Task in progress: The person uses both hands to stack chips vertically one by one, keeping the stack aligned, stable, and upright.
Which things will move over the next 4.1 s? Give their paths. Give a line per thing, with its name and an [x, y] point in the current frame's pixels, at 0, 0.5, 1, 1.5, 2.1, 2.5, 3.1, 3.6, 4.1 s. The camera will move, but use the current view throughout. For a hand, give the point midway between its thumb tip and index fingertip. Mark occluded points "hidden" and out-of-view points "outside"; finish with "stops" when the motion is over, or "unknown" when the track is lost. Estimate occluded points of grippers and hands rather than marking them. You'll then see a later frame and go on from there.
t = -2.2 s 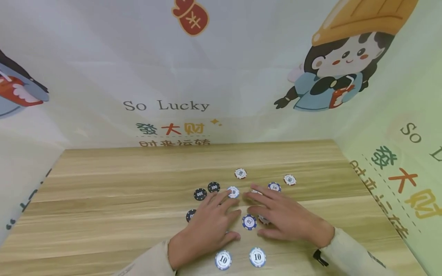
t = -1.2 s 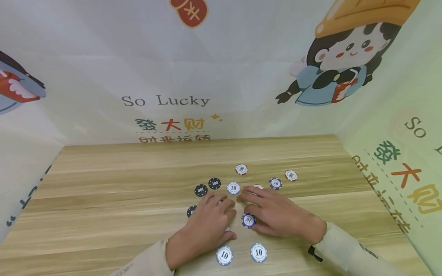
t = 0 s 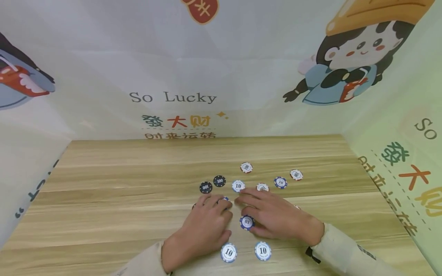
red and white 100 poker chip: [270, 212] [270, 212] [270, 212] [270, 212] [270, 212] [270, 212] [271, 212] [269, 214] [262, 217]
right hand: [238, 215] [234, 217] [232, 219] [243, 213] [265, 203] [262, 205] [262, 207] [260, 209] [254, 210]

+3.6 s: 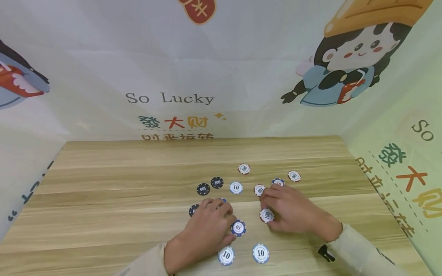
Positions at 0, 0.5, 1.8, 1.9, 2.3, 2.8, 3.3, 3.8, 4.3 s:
red and white 100 poker chip: [267, 215] [260, 219] [239, 227] stops
right hand: [257, 210] [252, 212] [231, 220] [230, 220] [229, 219] [238, 218] [246, 224] [248, 236] [249, 244]

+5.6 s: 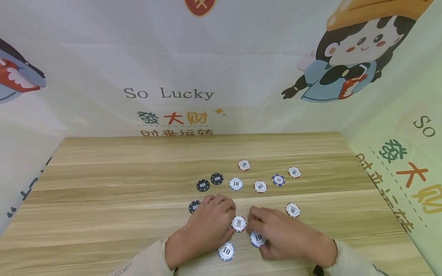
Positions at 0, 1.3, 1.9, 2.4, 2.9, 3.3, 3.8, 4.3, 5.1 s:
light blue 10 poker chip: [258, 238] [245, 223] [241, 223] stops
right hand: [248, 232] [236, 218] [232, 218] [231, 218] [233, 217] [248, 212] [267, 206] [279, 205] [279, 206]

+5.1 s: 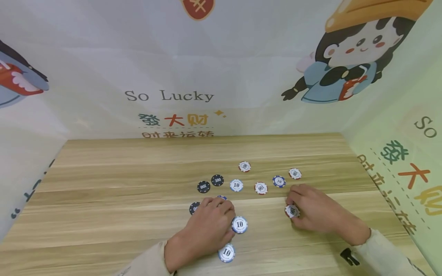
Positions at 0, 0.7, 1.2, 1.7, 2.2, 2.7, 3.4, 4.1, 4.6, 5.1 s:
red and white 100 poker chip: [292, 211] [278, 212] [267, 214] [255, 217] [247, 221] [241, 222] stops
right hand: [280, 207] [267, 207] [257, 210] [247, 213] [238, 215] [233, 218] [232, 219] [234, 217] [239, 214] [247, 200]

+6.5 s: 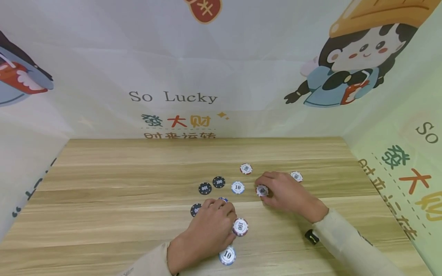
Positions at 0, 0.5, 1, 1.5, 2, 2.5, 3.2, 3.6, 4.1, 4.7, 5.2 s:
red and white 100 poker chip: [262, 191] [263, 192] [263, 194] [262, 197] [259, 202] [253, 208] [247, 216] [244, 220] [241, 223] stops
right hand: [251, 188] [252, 188] [254, 191] [253, 194] [250, 198] [245, 203] [238, 211] [236, 215] [234, 219] stops

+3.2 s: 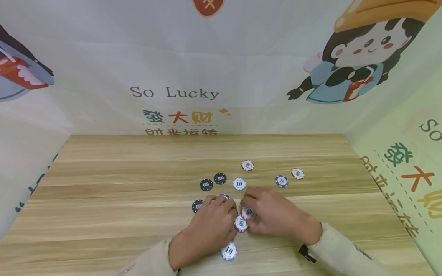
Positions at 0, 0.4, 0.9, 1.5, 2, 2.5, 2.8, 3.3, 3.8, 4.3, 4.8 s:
red and white 100 poker chip: [248, 212] [245, 217] [243, 220] stops
right hand: [239, 208] [238, 212] [236, 216] [234, 217] [234, 218] [237, 215] [242, 209] [255, 196] [267, 186] [270, 180] [270, 179]

